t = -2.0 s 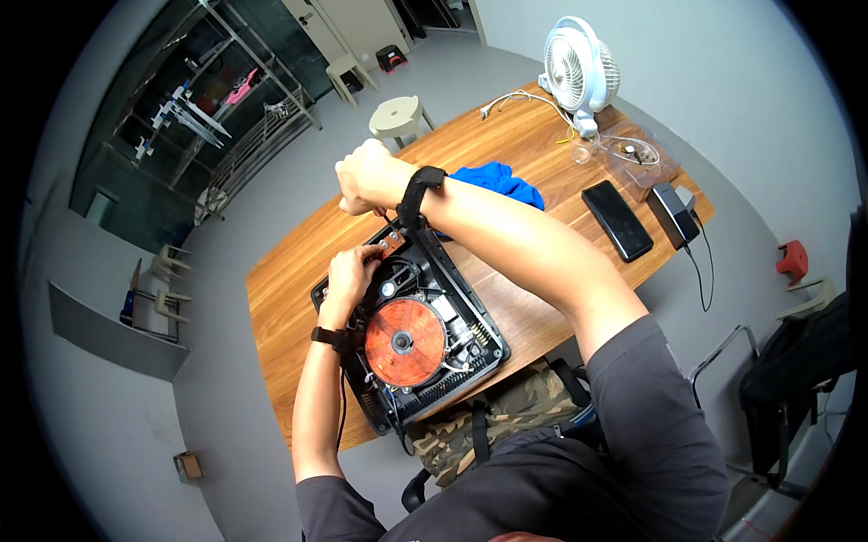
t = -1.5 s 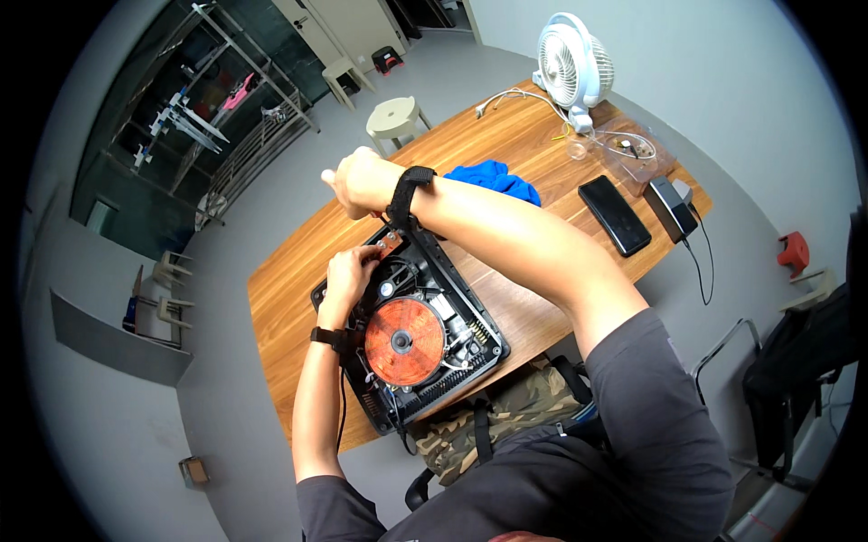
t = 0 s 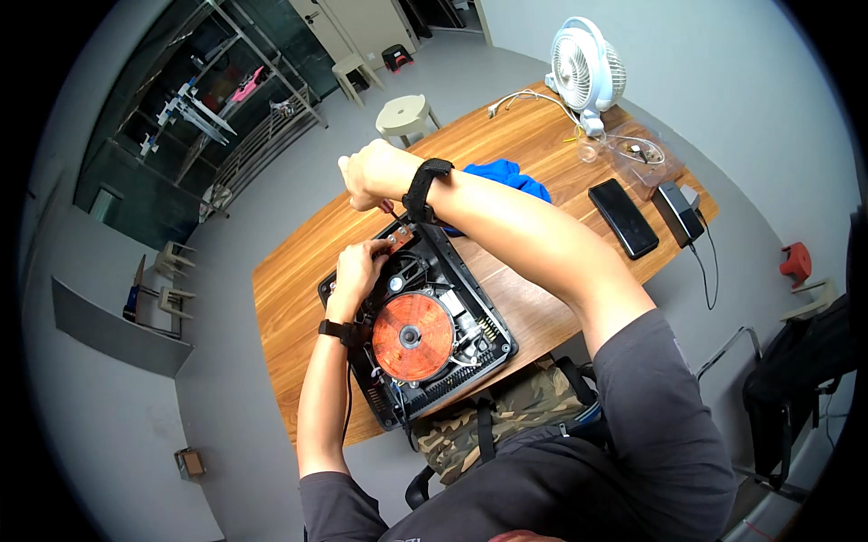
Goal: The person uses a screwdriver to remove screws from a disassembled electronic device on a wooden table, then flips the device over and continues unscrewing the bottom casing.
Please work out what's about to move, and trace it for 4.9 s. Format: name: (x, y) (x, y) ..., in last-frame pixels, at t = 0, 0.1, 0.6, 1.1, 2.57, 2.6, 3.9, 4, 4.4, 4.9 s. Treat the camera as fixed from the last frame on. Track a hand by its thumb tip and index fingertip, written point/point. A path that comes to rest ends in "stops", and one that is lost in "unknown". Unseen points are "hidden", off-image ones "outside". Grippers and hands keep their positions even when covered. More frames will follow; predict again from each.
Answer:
screwdriver with stars-and-stripes handle: (387, 206) (385, 207) (385, 210) (388, 205) (330, 303) (331, 307) (327, 343) stops
left hand: (385, 257)/(388, 244) (385, 258)/(388, 245) (385, 258)/(388, 246) (384, 258)/(388, 246) (318, 295)/(313, 289) (318, 299)/(314, 295) (312, 351)/(312, 350) (314, 360)/(316, 359) (349, 359)/(355, 357) (370, 352)/(368, 349)
right hand: (356, 191)/(372, 187) (358, 192)/(375, 187) (363, 191)/(376, 191) (372, 188)/(376, 184) (328, 325)/(349, 308) (328, 329)/(348, 312) (459, 256)/(477, 252) (463, 253)/(481, 254) (460, 258)/(478, 259) (457, 262)/(472, 265)

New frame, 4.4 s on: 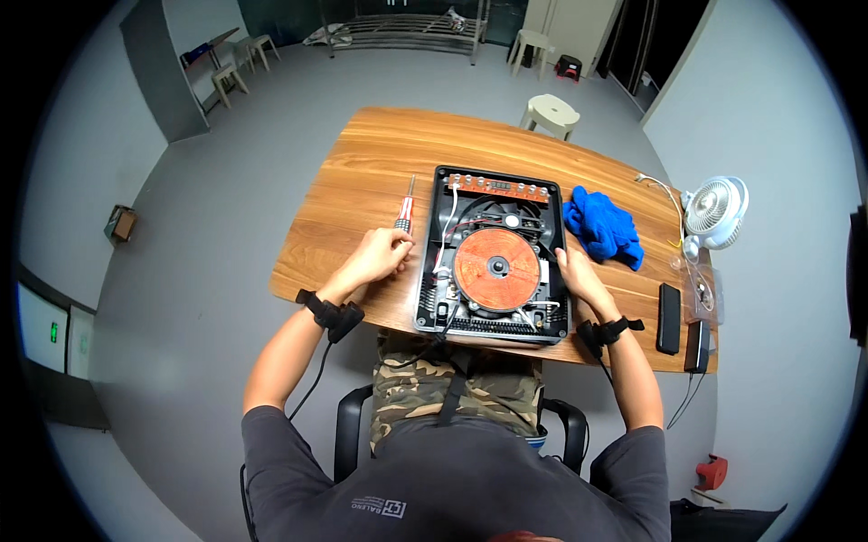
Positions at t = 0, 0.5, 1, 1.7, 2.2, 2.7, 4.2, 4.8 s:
black induction cooker base with copper coil: (495, 255) (493, 255) (490, 256) (468, 251) (466, 255) (463, 244) (537, 218) (566, 237)
left hand: (408, 243)/(410, 245) (429, 252)/(424, 249) (428, 257)/(427, 243) (396, 253)/(404, 242) (395, 252)/(404, 243) (384, 227)/(378, 220) (473, 228)/(458, 240) (499, 239)/(493, 256)
right hand: (556, 248)/(560, 260) (553, 248)/(554, 260) (550, 248)/(548, 255) (558, 257)/(568, 266) (556, 254)/(563, 264) (486, 218)/(500, 224) (560, 154)/(557, 183) (605, 197)/(607, 210)

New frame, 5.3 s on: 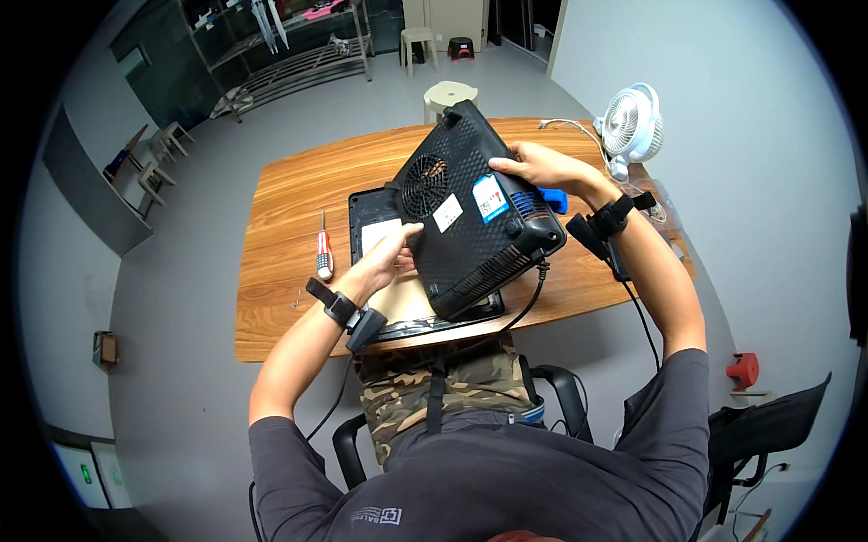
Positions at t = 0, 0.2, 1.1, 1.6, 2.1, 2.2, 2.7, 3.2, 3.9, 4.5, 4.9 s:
black induction cooker base with copper coil: (471, 210) (469, 210) (478, 228) (464, 233) (415, 236) (407, 238) (411, 243) (412, 251) (410, 253) (408, 249) (405, 246)
black power cord: (537, 291) (537, 291) (537, 291) (537, 291) (537, 291) (537, 291) (537, 291) (537, 291) (537, 291) (537, 291) (423, 333)
left hand: (421, 222)/(421, 242) (417, 224)/(416, 241) (435, 235)/(437, 243) (415, 239)/(417, 243) (366, 232)/(369, 237) (361, 234)/(365, 240) (369, 247)/(362, 244) (369, 252)/(359, 250) (381, 266)/(350, 248) (375, 289)/(359, 263) (421, 343)/(411, 334)
right hand: (489, 163)/(500, 169) (489, 165)/(502, 173) (512, 207)/(528, 211) (505, 212)/(521, 215) (458, 222)/(480, 228) (451, 224)/(470, 228) (455, 231)/(463, 235) (459, 230)/(461, 243) (456, 239)/(461, 245) (448, 237)/(454, 248) (441, 232)/(447, 238)

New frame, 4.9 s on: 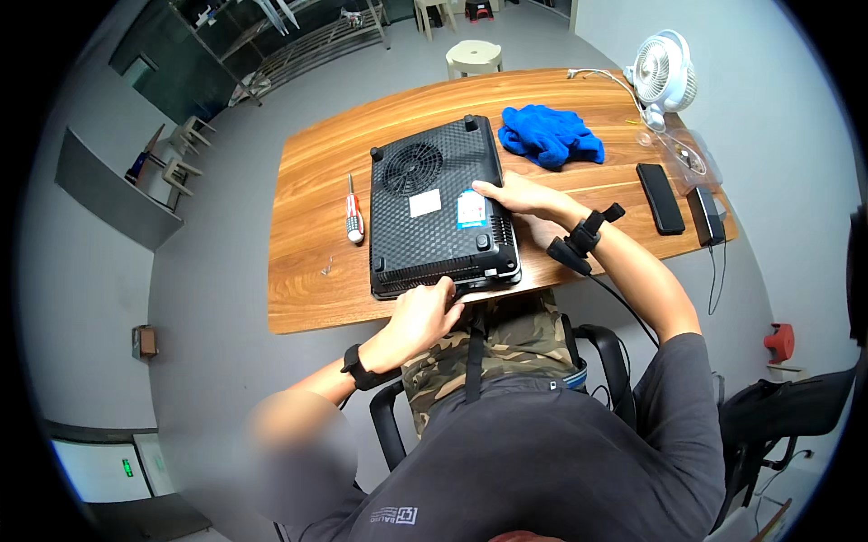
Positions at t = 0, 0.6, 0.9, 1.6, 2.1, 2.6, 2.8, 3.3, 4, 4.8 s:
black power cord: (458, 294) (491, 298) (491, 296) (481, 299) (497, 297) (501, 287) stops
left hand: (457, 305)/(446, 295) (489, 307)/(475, 298) (486, 305)/(473, 300) (477, 315)/(467, 308) (488, 317)/(486, 312) (402, 231)/(394, 204) (398, 233)/(385, 198) (420, 238)/(395, 199) (426, 229)/(400, 195) (334, 244)/(331, 244)
right hand: (473, 187)/(480, 194) (472, 193)/(494, 199) (473, 195)/(490, 200) (468, 192)/(503, 209) (467, 188)/(499, 202) (471, 191)/(495, 205) (469, 190)/(493, 207) (478, 185)/(505, 204) (481, 176)/(511, 191) (484, 177)/(513, 186)

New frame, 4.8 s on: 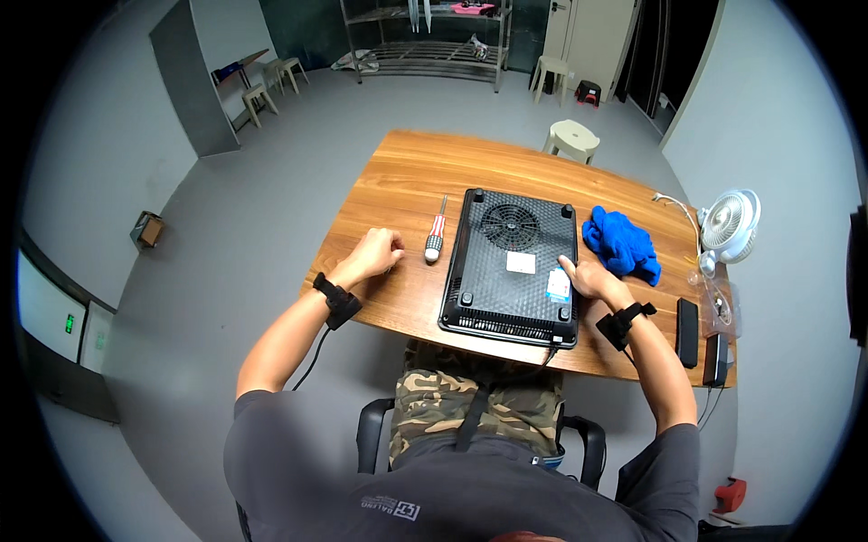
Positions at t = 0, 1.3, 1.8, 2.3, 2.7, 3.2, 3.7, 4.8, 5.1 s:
screwdriver with stars-and-stripes handle: (438, 229) (478, 220) (480, 237) (487, 247) (490, 254) (500, 256) (504, 268) stops
small metal screw: hidden hidden hidden hidden hidden (433, 255) (452, 267) stops
left hand: (402, 250)/(398, 247) (483, 222)/(490, 232) (387, 262)/(384, 257) (397, 260)/(393, 257) (397, 254)/(399, 252) (428, 258)/(430, 250) (447, 270)/(450, 265) stops
right hand: (559, 256)/(575, 274) (487, 246)/(495, 222) (494, 251)/(494, 230) (498, 261)/(500, 240) (505, 266)/(504, 247) (514, 269)/(514, 251) (521, 280)/(518, 258) stops

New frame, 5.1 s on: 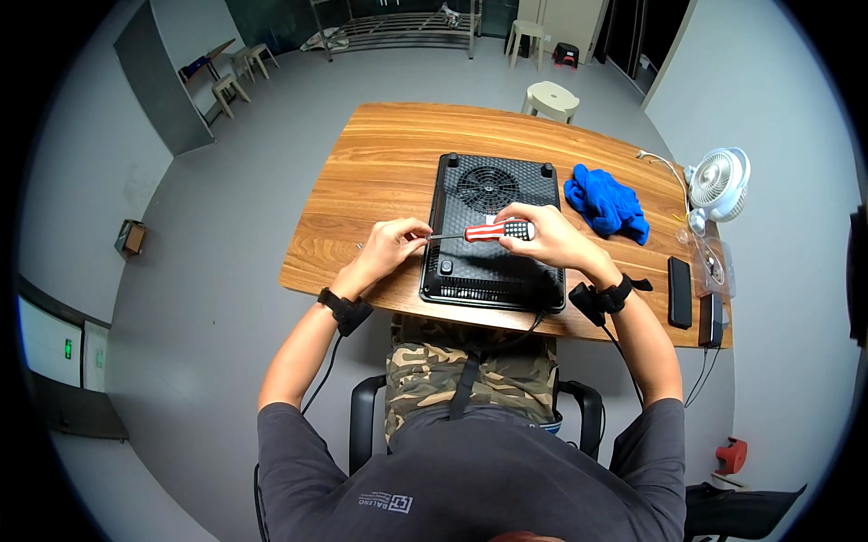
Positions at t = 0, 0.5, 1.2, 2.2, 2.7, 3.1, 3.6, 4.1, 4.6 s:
screwdriver with stars-and-stripes handle: (486, 233) (489, 231) (490, 230) (534, 226) (625, 274) (607, 287) (598, 283) (592, 274) (591, 270)
small metal screw: (429, 238) (430, 240) (431, 237) (473, 237) (578, 287) (572, 298) (571, 295) hidden hidden
left hand: (425, 242)/(428, 230) (426, 242)/(430, 225) (425, 243)/(427, 232) (468, 244)/(477, 230) (532, 288)/(553, 261) (526, 291)/(551, 265) stops
right hand: (503, 242)/(500, 223) (504, 239)/(511, 223) (506, 239)/(510, 224) (548, 236)/(556, 216) (636, 284)/(641, 264) (615, 297)/(618, 276) (606, 292)/(611, 272) (583, 287)/(603, 268) (580, 276)/(592, 251)

